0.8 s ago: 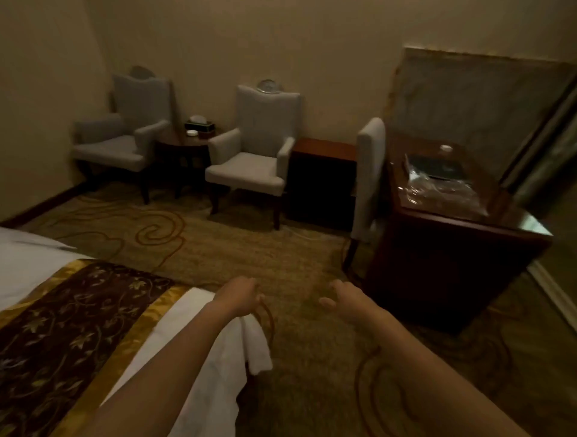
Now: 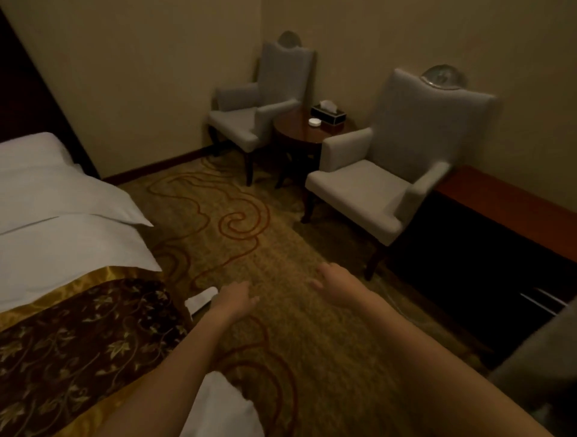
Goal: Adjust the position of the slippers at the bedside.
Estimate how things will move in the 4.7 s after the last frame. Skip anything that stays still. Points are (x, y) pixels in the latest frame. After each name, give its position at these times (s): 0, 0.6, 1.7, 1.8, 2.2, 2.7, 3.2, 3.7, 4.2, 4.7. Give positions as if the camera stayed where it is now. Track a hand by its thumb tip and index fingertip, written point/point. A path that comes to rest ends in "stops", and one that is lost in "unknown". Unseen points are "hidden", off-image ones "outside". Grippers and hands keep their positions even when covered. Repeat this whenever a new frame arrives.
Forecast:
white slipper with dark trim: (201, 299) (201, 299) (201, 299) (201, 299) (201, 299) (197, 303) (189, 301) (183, 290) (187, 288) (187, 288)
left hand: (258, 297)/(247, 284) (225, 220)/(211, 222) (208, 242)/(200, 253) (213, 255)/(207, 266) (216, 298)/(205, 308) (213, 313)/(201, 324) stops
right hand: (308, 280)/(314, 272) (251, 197)/(253, 196) (199, 227)/(195, 228) (204, 240)/(201, 241) (210, 286)/(202, 285) (210, 305)/(191, 301) (201, 304)/(185, 299) (193, 295)/(180, 288) (202, 303)/(191, 302) (200, 298)/(201, 297)

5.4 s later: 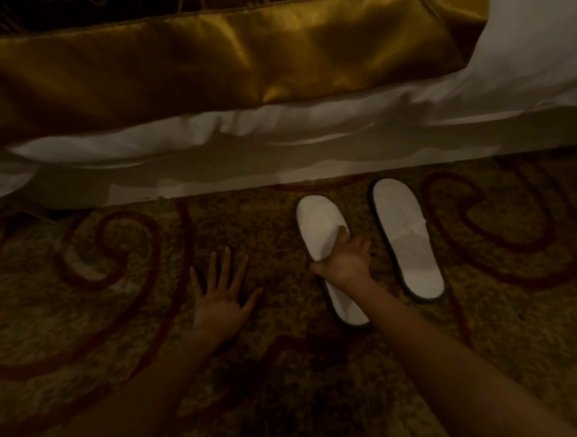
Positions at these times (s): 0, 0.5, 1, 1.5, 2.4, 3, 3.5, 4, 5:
white slipper with dark trim: (408, 239) (408, 239) (408, 239) (408, 239) (407, 239) (394, 254) (407, 254) (382, 264) (385, 250)
white slipper with dark trim: (333, 259) (322, 263) (312, 259) stops
left hand: (260, 290)/(243, 253) (250, 296)/(231, 258) (252, 295)/(232, 259) (251, 294)/(233, 259) (252, 296)/(232, 259) (252, 294)/(233, 257) (252, 294)/(232, 258) (253, 296)/(232, 258) (299, 279)/(280, 251)
right hand: (307, 264)/(344, 223) (303, 292)/(302, 228) (319, 252)/(334, 213) (278, 262)/(315, 220) (377, 244)/(434, 224) (400, 265)/(366, 242) (380, 268)/(382, 224) (353, 240)/(390, 224) (319, 270)/(332, 245)

